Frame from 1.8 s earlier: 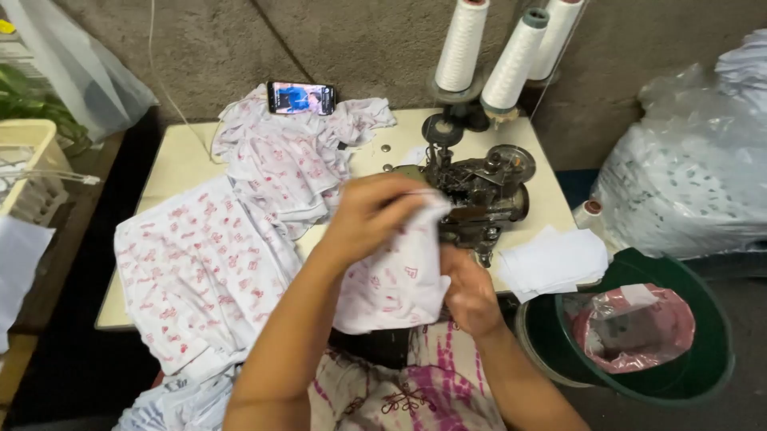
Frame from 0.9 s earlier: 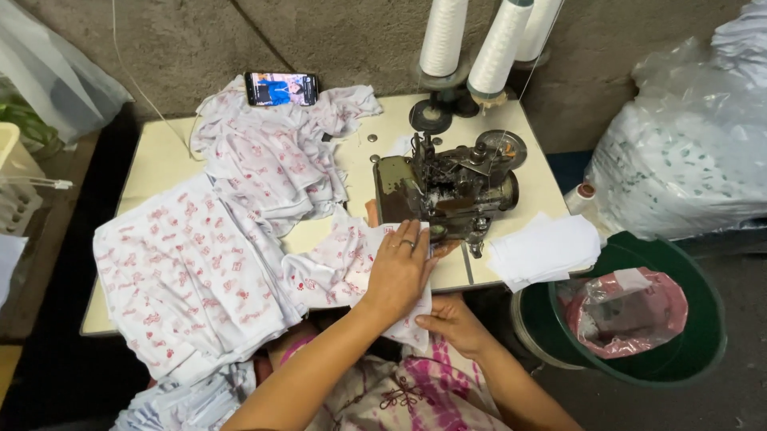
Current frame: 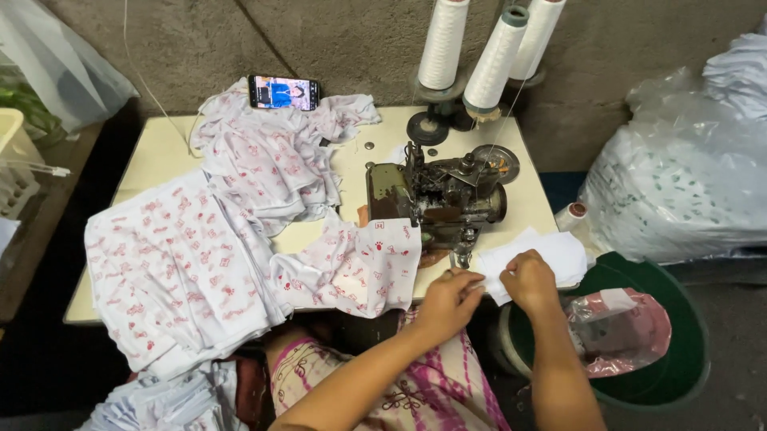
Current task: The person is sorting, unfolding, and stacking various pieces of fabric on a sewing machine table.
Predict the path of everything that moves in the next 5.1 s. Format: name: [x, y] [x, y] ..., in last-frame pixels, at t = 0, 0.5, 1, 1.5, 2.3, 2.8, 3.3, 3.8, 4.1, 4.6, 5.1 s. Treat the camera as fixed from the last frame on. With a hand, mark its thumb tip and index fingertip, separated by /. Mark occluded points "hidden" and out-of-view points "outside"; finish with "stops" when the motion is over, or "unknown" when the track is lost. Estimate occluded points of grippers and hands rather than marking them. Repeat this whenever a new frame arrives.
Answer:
plain white fabric strip: [536, 260] [537, 253] [539, 253] [545, 252] [547, 249] [547, 248] [546, 246] [546, 248] [537, 256] [707, 266] [469, 285]
left hand: [484, 292]/[486, 279] [501, 266]/[502, 259] [510, 264]/[504, 257] [508, 263]/[500, 253] [518, 254]/[504, 244] [513, 263]/[497, 246] [511, 263]/[500, 248] [511, 266]/[503, 250] [506, 267]/[503, 258] [507, 284]/[511, 271] [461, 303]/[456, 299]
right hand: [505, 274]/[510, 271] [516, 268]/[516, 272] [523, 270]/[522, 270] [515, 272]/[516, 268] [524, 262]/[523, 259] [518, 266]/[518, 263] [518, 268]/[516, 263] [517, 270]/[518, 269] [537, 261]/[536, 263] [753, 280]/[740, 265] [517, 232]/[506, 231]

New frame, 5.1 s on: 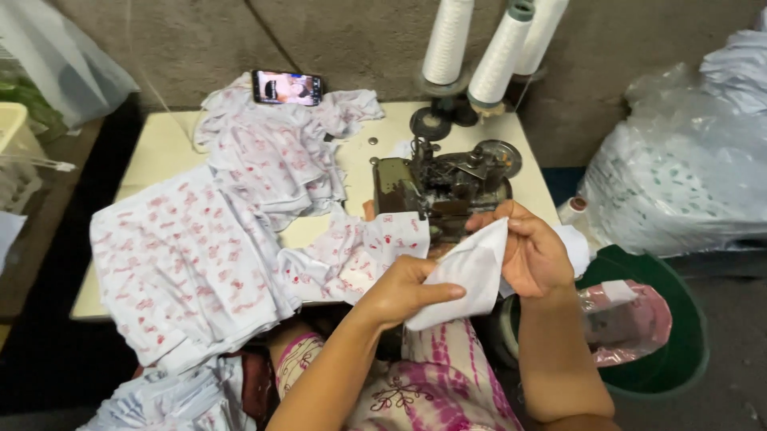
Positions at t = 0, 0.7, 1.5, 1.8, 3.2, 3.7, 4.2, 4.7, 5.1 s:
plain white fabric strip: [467, 275] [386, 276] [372, 308] [392, 313] [386, 262] [391, 245] [389, 238] [390, 230] [403, 238]
left hand: [459, 294]/[454, 290] [374, 257]/[378, 246] [329, 317]/[326, 321] [336, 314]/[345, 320] [361, 237]/[363, 228] [351, 216]/[351, 207] [349, 210]/[347, 203] [352, 193]/[350, 185] [380, 190]/[376, 185]
right hand: [513, 224]/[502, 223] [403, 288]/[400, 281] [422, 275]/[407, 285] [428, 285]/[428, 298] [410, 292]/[389, 298] [412, 284]/[425, 282] [419, 273]/[430, 271] [425, 275]/[427, 269] [439, 289]/[439, 291]

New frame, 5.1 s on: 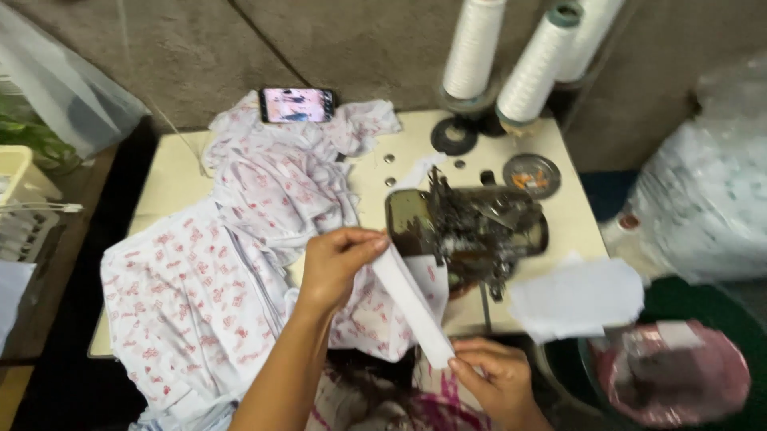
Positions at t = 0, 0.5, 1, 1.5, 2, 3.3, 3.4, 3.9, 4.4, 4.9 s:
pink-patterned white fabric piece: [378, 309] [378, 309] [378, 309] [358, 317] [358, 301] [361, 285] [362, 283] [361, 277] [364, 274] [359, 266]
plain white fabric strip: [411, 299] [431, 333] [433, 342] [429, 351] [431, 335] [422, 277] [421, 270] [419, 256] [415, 244] [401, 231]
left hand: [385, 244]/[381, 236] [431, 265]/[427, 260] [422, 271]/[418, 260] [450, 309]/[431, 273] [417, 306]/[439, 277] [436, 309]/[439, 290] [433, 303]/[440, 287] [426, 302]/[439, 293] [435, 297]/[440, 294] [430, 283]/[431, 279]
right hand: [452, 361]/[453, 361] [440, 390]/[443, 363] [443, 401]/[440, 394] [431, 398]/[431, 396] [433, 390]/[431, 385] [448, 312]/[438, 307] [448, 310]/[437, 304] [449, 305]/[440, 306] [452, 305]/[438, 300] [449, 397]/[448, 360]

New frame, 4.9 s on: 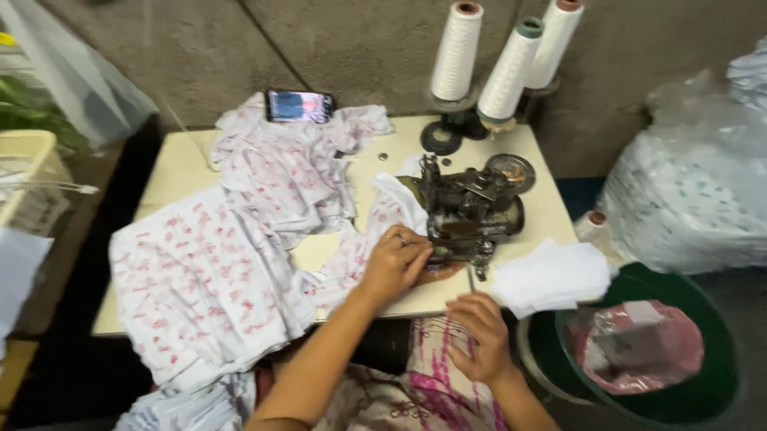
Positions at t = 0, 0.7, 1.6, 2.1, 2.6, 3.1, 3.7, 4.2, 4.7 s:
pink-patterned white fabric piece: [366, 239] [348, 269] [372, 327] [277, 176] stops
plain white fabric strip: [405, 204] [396, 258] hidden hidden hidden hidden hidden hidden hidden
left hand: [430, 249]/[431, 246] [396, 268]/[395, 253] [389, 351]/[375, 292] [248, 200]/[189, 185] [252, 340]/[252, 331] [259, 336]/[258, 327] [260, 305]/[248, 302] [275, 338]/[275, 326] [287, 334]/[278, 327]
right hand: [449, 344]/[446, 316] [417, 343]/[415, 321] [386, 335]/[371, 310] [377, 335]/[376, 306] [385, 362]/[377, 340] [400, 382]/[388, 350] [413, 387]/[399, 350] [379, 378]/[369, 356] [400, 404]/[380, 364]

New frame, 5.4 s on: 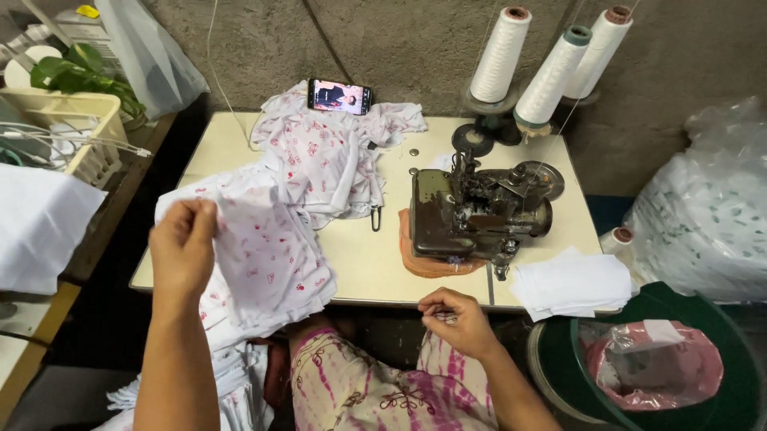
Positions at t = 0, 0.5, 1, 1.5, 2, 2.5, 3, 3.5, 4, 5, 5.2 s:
pink-patterned white fabric piece: [246, 245] [371, 347] [404, 291] [403, 271] [376, 271] [384, 267] [399, 276] stops
plain white fabric strip: [572, 283] [572, 283] [572, 283] [572, 283] [572, 283] [572, 283] [572, 283] [581, 279] [581, 280] [452, 273] [433, 263]
left hand: [209, 204]/[214, 218] [420, 336]/[416, 313] [334, 253]/[350, 228] [435, 193]/[430, 199] [452, 266]/[451, 246] [470, 267]/[460, 237] [505, 295]/[511, 286] [553, 285]/[538, 272] [545, 303]/[559, 295] [453, 238]/[447, 231] [421, 227]/[418, 224]
right hand: [424, 316]/[419, 308] [404, 333]/[388, 298] [494, 278]/[488, 275] [478, 314]/[447, 301] [432, 318]/[424, 310] [484, 298]/[485, 302] [539, 287]/[545, 291] [553, 288]/[551, 288] [612, 279]/[605, 273] [450, 288]/[456, 272] [453, 293]/[447, 279]

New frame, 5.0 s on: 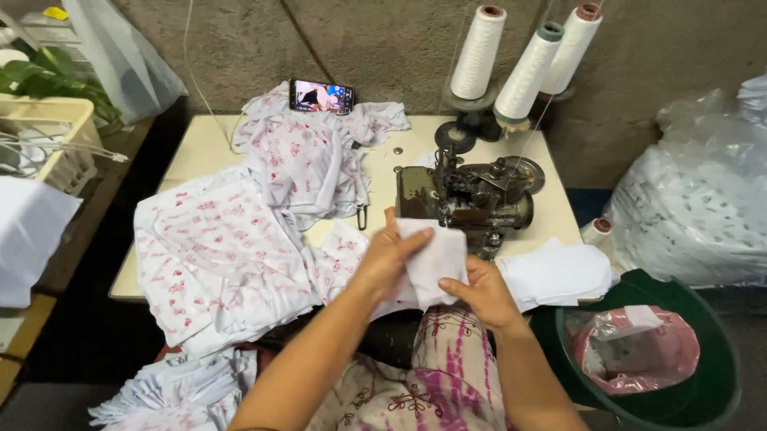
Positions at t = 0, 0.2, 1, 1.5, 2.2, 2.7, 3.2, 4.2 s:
pink-patterned white fabric piece: [350, 257] [350, 257] [350, 257] [350, 257] [350, 257] [350, 257] [350, 257] [374, 248]
plain white fabric strip: [434, 261] [415, 252] [404, 287] [405, 269] [418, 261] [435, 273] [432, 281] [431, 289]
left hand: [435, 229]/[429, 223] [403, 220]/[400, 218] [373, 236]/[374, 236] [385, 230]/[388, 220] [388, 208]/[387, 204] [434, 221]/[435, 213] [428, 228]/[426, 217] [451, 261]/[444, 235]
right hand: [434, 279]/[440, 263] [437, 283]/[431, 270] [446, 342]/[410, 322] [429, 328]/[421, 323] [440, 321]/[454, 339] [431, 332]/[432, 315] [426, 344]/[434, 338] [428, 332]/[437, 329]

